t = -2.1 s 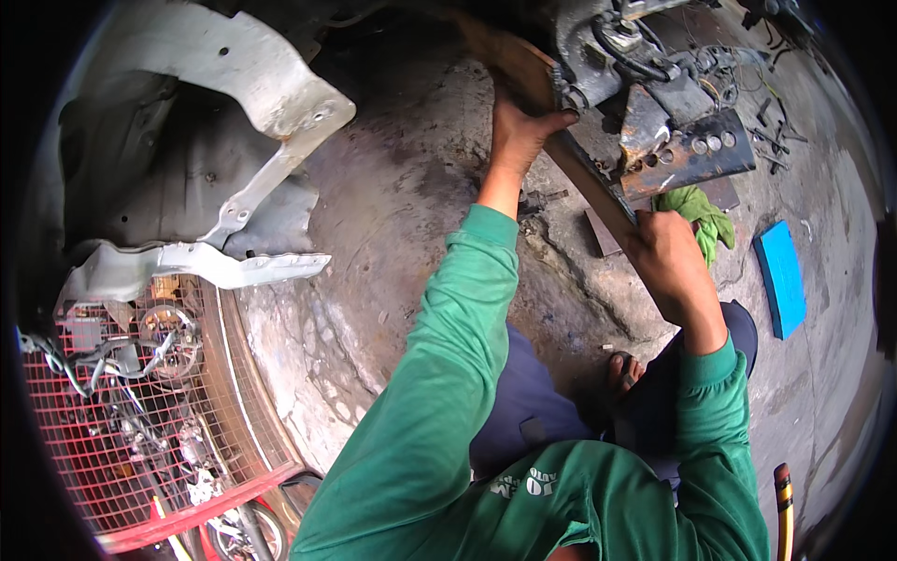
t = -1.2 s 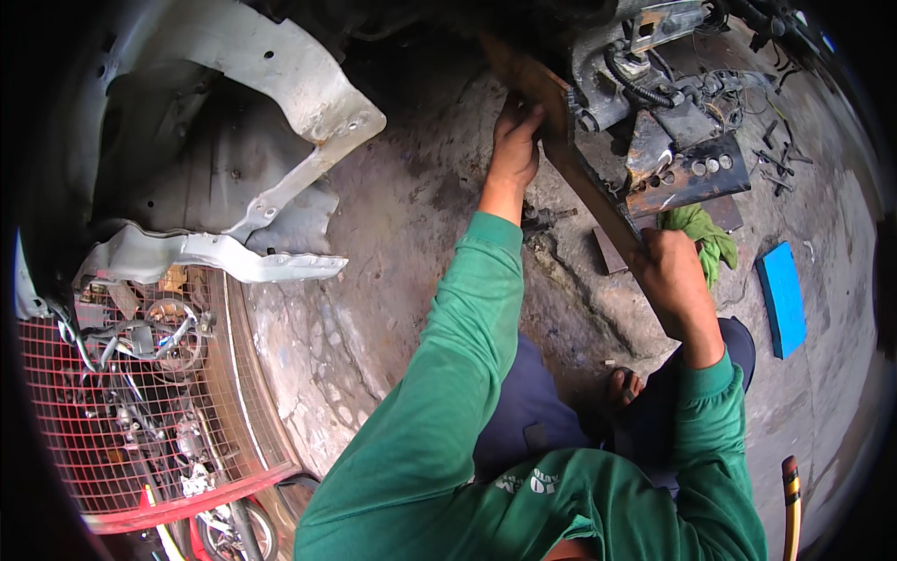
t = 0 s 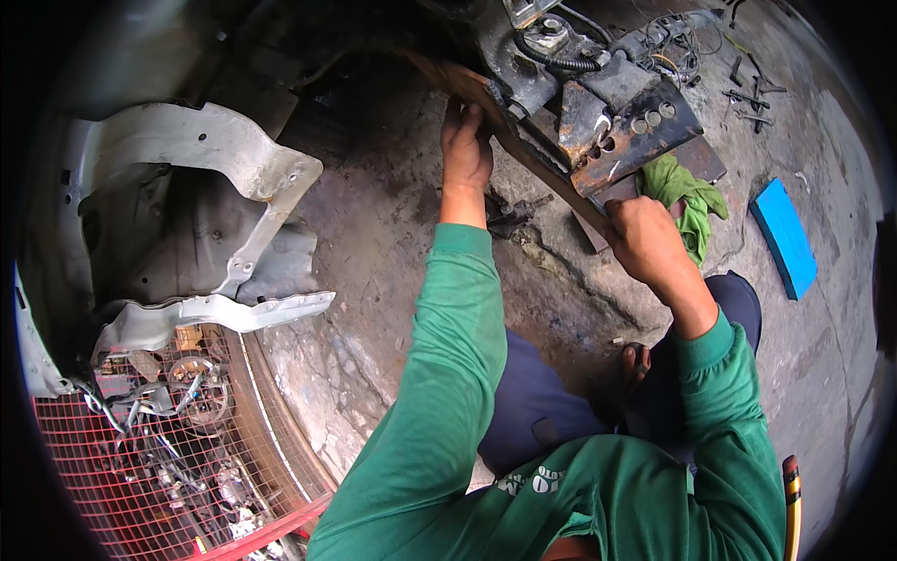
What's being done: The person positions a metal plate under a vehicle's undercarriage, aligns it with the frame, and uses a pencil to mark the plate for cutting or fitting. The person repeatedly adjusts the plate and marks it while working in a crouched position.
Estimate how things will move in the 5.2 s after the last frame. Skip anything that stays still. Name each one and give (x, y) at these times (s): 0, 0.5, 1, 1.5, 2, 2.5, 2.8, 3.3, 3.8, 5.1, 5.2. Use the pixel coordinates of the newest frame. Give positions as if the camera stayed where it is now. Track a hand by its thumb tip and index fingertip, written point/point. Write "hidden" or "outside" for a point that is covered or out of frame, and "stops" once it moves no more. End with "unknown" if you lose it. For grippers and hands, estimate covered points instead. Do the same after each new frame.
rusty Z-shaped steel plate: (519, 149) (518, 148) (520, 148) (523, 151) (525, 151) (532, 161) (536, 161) (516, 147) (522, 151) stops
left hand: (477, 106)/(462, 80) (475, 105)/(468, 83) (476, 105)/(468, 81) (477, 105)/(463, 81) (464, 96)/(459, 82) (458, 93)/(467, 87) (457, 92)/(466, 85) (466, 106)/(456, 85) (476, 106)/(459, 88) (487, 105)/(469, 83) (487, 105)/(469, 83)

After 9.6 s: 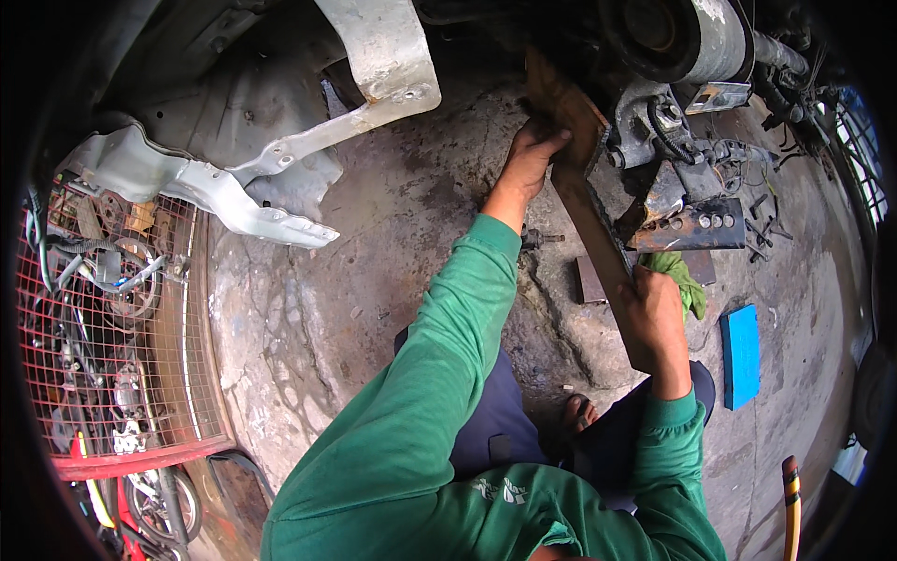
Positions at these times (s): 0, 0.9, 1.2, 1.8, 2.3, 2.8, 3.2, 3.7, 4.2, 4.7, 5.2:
rusty Z-shaped steel plate: (577, 196) (526, 196) (482, 202) (438, 249) (442, 251) (445, 245) (451, 246) (474, 245) (486, 241) (477, 240) (473, 236)
left hand: (569, 135)/(563, 111) (451, 120)/(479, 117) (418, 133)/(440, 138) (426, 173)/(425, 174) (426, 175)/(426, 173) (437, 164)/(432, 166) (452, 162)/(444, 164) (487, 165)/(479, 167) (497, 174)/(496, 177) (483, 178)/(486, 173) (480, 178)/(482, 173)
right hand: (624, 288)/(635, 285) (566, 297)/(567, 293) (517, 308)/(518, 305) (484, 296)/(499, 298) (477, 292)/(494, 302) (480, 285)/(499, 291) (482, 287)/(499, 294) (533, 265)/(540, 262) (583, 187)/(578, 193) (531, 193)/(540, 212) (518, 218)/(526, 212)

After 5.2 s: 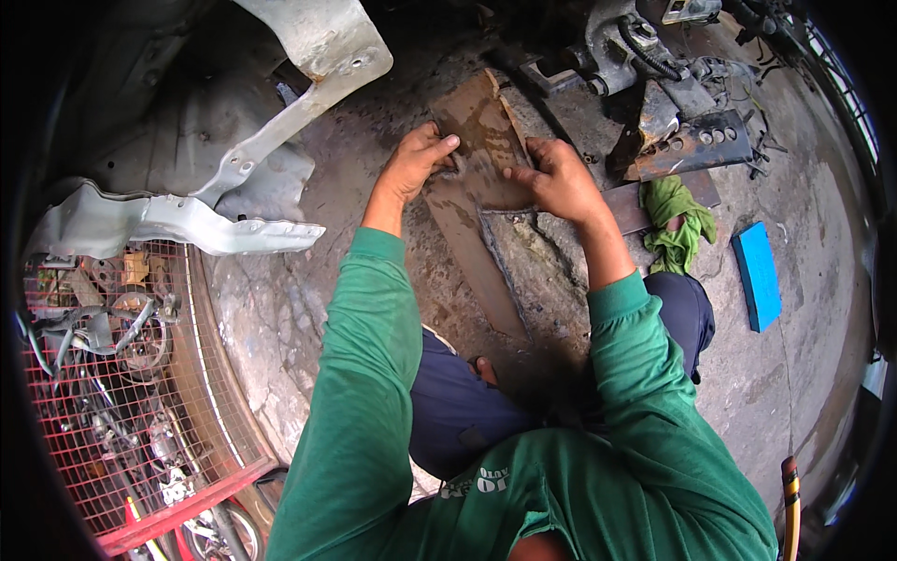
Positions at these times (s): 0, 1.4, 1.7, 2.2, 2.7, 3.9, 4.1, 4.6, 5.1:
rusty Z-shaped steel plate: (462, 199) (530, 138) (553, 142) (572, 136) (577, 134) (562, 144) (560, 146) (546, 139) (543, 154)
left hand: (457, 138)/(458, 134) (540, 158)/(555, 168) (568, 162)/(590, 171) (592, 160)/(603, 168) (600, 157)/(614, 158) (578, 167)/(602, 173) (576, 167)/(599, 174) (560, 166)/(586, 172) (548, 168)/(578, 190)
right hand: (505, 170)/(512, 163) (578, 208)/(592, 187) (605, 204)/(613, 187) (627, 204)/(637, 188) (633, 201)/(642, 184) (656, 194)/(667, 188) (716, 87)/(729, 83) (683, 80)/(703, 67) (687, 77)/(705, 79)

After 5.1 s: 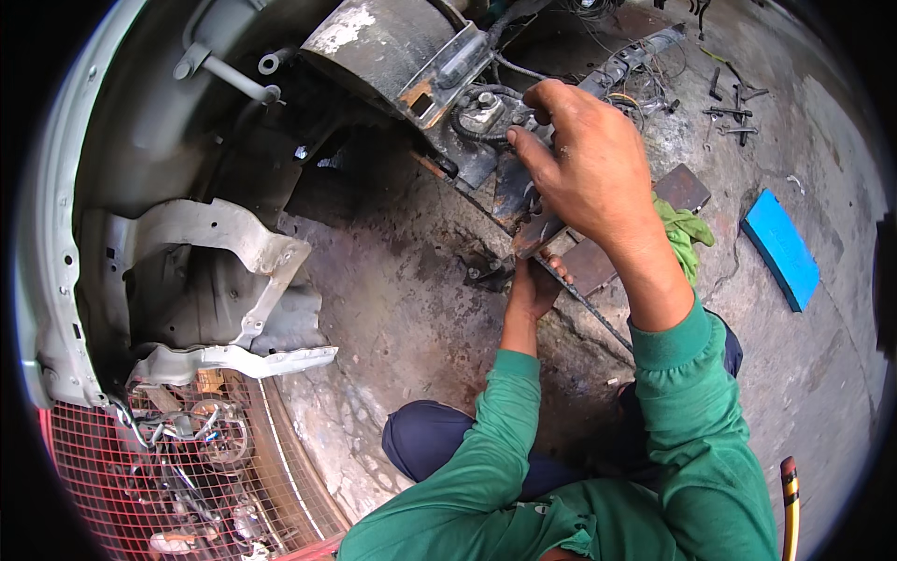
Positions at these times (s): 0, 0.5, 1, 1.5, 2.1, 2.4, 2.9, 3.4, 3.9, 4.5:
rusty Z-shaped steel plate: (505, 231) (504, 231) (500, 244) (499, 240) (506, 233) (501, 222) (504, 222) (510, 215) (533, 191) (535, 195)
left hand: (513, 243)/(548, 252) (524, 240)/(547, 249) (507, 249)/(545, 257) (508, 250)/(545, 258) (511, 248)/(549, 255) (516, 242)/(549, 253) (521, 241)/(549, 252) (535, 232)/(568, 227) (556, 217)/(583, 210) (552, 217)/(562, 205)
right hand: (523, 131)/(549, 115) (526, 131)/(549, 119) (522, 129)/(550, 115) (522, 128)/(551, 115) (521, 127)/(549, 112) (522, 128)/(544, 107) (525, 126)/(545, 103) (529, 127)/(552, 104) (468, 150)/(495, 61) (477, 144)/(499, 58)

